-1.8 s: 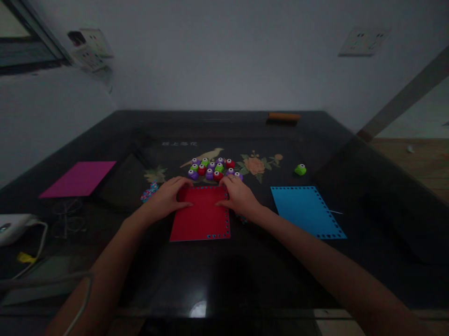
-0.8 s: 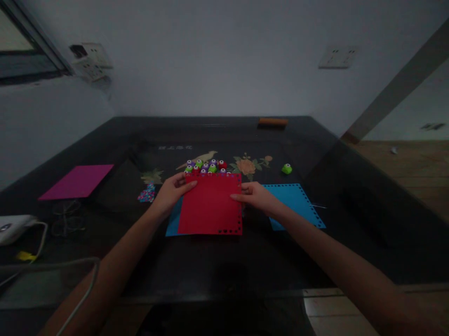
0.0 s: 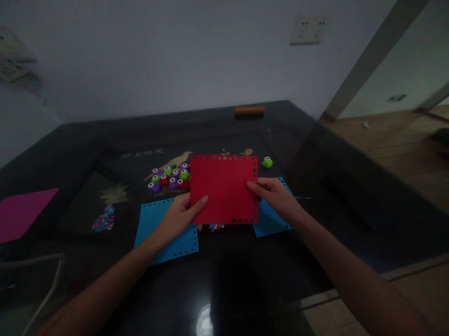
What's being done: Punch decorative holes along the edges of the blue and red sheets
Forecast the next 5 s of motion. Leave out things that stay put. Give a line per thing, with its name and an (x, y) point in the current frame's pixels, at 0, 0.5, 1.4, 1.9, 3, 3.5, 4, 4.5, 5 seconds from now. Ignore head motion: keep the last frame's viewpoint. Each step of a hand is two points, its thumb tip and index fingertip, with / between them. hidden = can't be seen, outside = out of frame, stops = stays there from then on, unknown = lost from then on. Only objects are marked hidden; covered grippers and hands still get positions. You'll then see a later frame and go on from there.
red paper sheet: (224, 189) (220, 187) (226, 191) (228, 193) (233, 187) (237, 184) (237, 184) (236, 184) (238, 180)
purple craft punch: (154, 188) (154, 188) (154, 188) (154, 188) (154, 188) (154, 188) (155, 188) (152, 187) (172, 183)
left hand: (210, 197)/(207, 210) (207, 194)/(202, 207) (213, 200)/(207, 215) (214, 202)/(209, 217) (206, 195)/(209, 199) (154, 172)/(155, 171) (158, 185)/(149, 191) (160, 189)/(151, 186) (176, 190)/(174, 179)
right hand: (246, 183)/(249, 196) (249, 180)/(252, 197) (241, 199)/(240, 200) (240, 200)/(241, 203) (244, 194)/(242, 192) (245, 191)/(243, 188) (245, 191)/(244, 189) (246, 191)/(245, 190) (246, 187)/(245, 185)

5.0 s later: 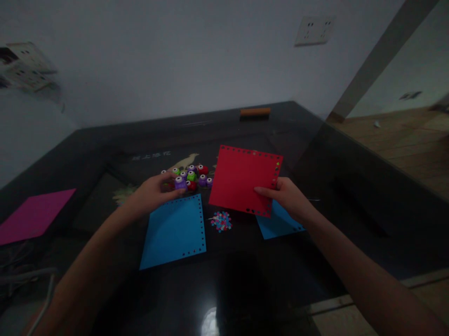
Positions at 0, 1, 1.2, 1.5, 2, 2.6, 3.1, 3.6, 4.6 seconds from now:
red paper sheet: (245, 181) (257, 167) (259, 165) (251, 171) (249, 172) (245, 179) (243, 175) (241, 176) (237, 179)
purple craft punch: (180, 184) (214, 200) (221, 208) (226, 214) (226, 215) (226, 214) stops
left hand: (185, 191)/(182, 181) (218, 201)/(219, 192) (226, 213)/(226, 203) (232, 219)/(232, 204) (232, 221)/(231, 206) (232, 218)/(229, 211) (231, 214)/(227, 211) (232, 214)/(227, 211) (234, 214)/(231, 212)
right hand: (253, 188)/(252, 186) (262, 178)/(262, 171) (261, 179)/(260, 170) (254, 187)/(253, 179) (254, 187)/(254, 179) (254, 192)/(253, 185) (247, 196)/(246, 188) (244, 196)/(245, 188) (241, 200)/(242, 197)

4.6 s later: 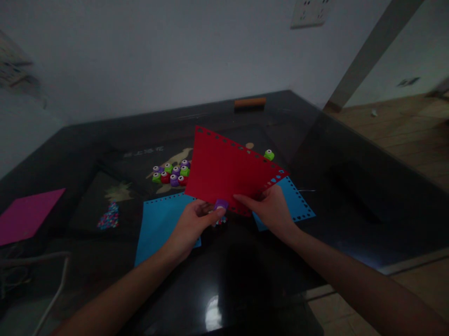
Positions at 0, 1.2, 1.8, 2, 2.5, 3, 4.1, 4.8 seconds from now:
purple craft punch: (221, 207) (219, 208) (219, 209) (220, 210) (221, 209) (222, 209) (208, 215) (207, 214)
left hand: (227, 208)/(224, 207) (225, 209)/(223, 203) (224, 210)/(222, 208) (225, 210)/(224, 208) (225, 210)/(225, 204) (226, 209)/(227, 206) (207, 220)/(221, 204) (199, 217)/(221, 203)
right hand: (233, 194)/(235, 190) (232, 195)/(234, 191) (232, 197)/(232, 184) (231, 198)/(231, 186) (233, 196)/(233, 186) (233, 195)/(233, 187) (238, 189)/(239, 184) (237, 190)/(238, 178)

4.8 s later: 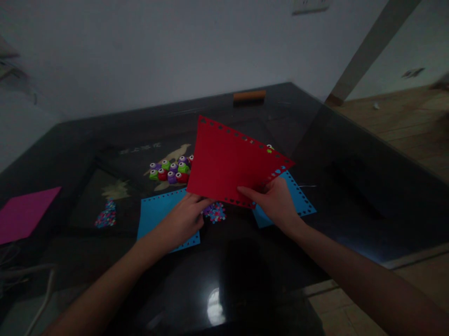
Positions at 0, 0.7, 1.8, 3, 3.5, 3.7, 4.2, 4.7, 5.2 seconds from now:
red paper sheet: (233, 164) (233, 164) (233, 162) (307, 143) (328, 139) (327, 138) (311, 145) (286, 166) (280, 190)
purple craft punch: (206, 211) (207, 209) (201, 203) (227, 196) (250, 155) (256, 145) stops
left hand: (198, 214)/(220, 200) (206, 210)/(217, 202) (203, 202)/(214, 190) (229, 203)/(233, 194) unknown
right hand: (236, 186)/(237, 174) (238, 186)/(238, 174) (239, 184)/(239, 174) (321, 149)/(318, 145) (340, 148)/(335, 146) (343, 148)/(336, 145) (333, 151)/(327, 147) (303, 167)/(301, 162) (292, 183)/(292, 173)

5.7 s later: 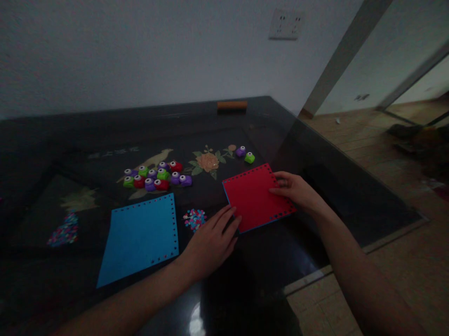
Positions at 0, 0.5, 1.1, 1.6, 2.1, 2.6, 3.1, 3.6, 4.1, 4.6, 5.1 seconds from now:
left hand: (233, 235)/(241, 219) (234, 235)/(242, 217) (233, 236)/(242, 218) (234, 236)/(242, 219) (234, 236)/(242, 219) (234, 236)/(242, 219) (234, 236)/(242, 219) (233, 236)/(242, 218) (225, 231)/(238, 221) (128, 206)/(136, 199) (136, 214)/(136, 197)
right hand: (269, 190)/(268, 178) (268, 191)/(267, 177) (268, 191)/(267, 178) (267, 191)/(266, 178) (268, 190)/(267, 177) (269, 189)/(268, 177) (272, 190)/(269, 182) (272, 188)/(269, 182) (272, 184)/(270, 182) (267, 179)/(265, 178) (171, 204)/(171, 197)

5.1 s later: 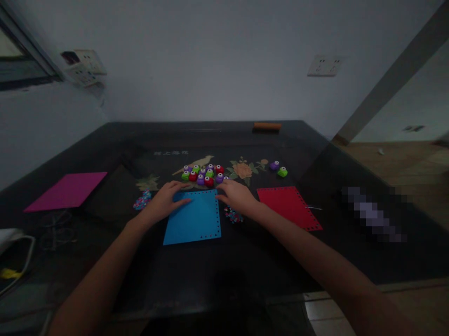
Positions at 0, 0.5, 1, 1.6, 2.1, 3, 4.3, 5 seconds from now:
blue paper sheet: (194, 217) (194, 217) (195, 214) (194, 211) (202, 193) (210, 191) (207, 188) (168, 164)
left hand: (191, 199)/(190, 187) (192, 208)/(193, 190) (193, 208)/(193, 191) (185, 191)/(182, 186) (194, 200)/(192, 191) (201, 214)/(202, 213) (205, 216)/(201, 224) (189, 185)/(183, 184)
right hand: (218, 196)/(217, 191) (211, 203)/(214, 190) (212, 203)/(213, 190) (212, 196)/(217, 195) (221, 178)/(229, 179) (226, 171)/(234, 172) (228, 161)/(233, 173) (235, 159)/(235, 168)

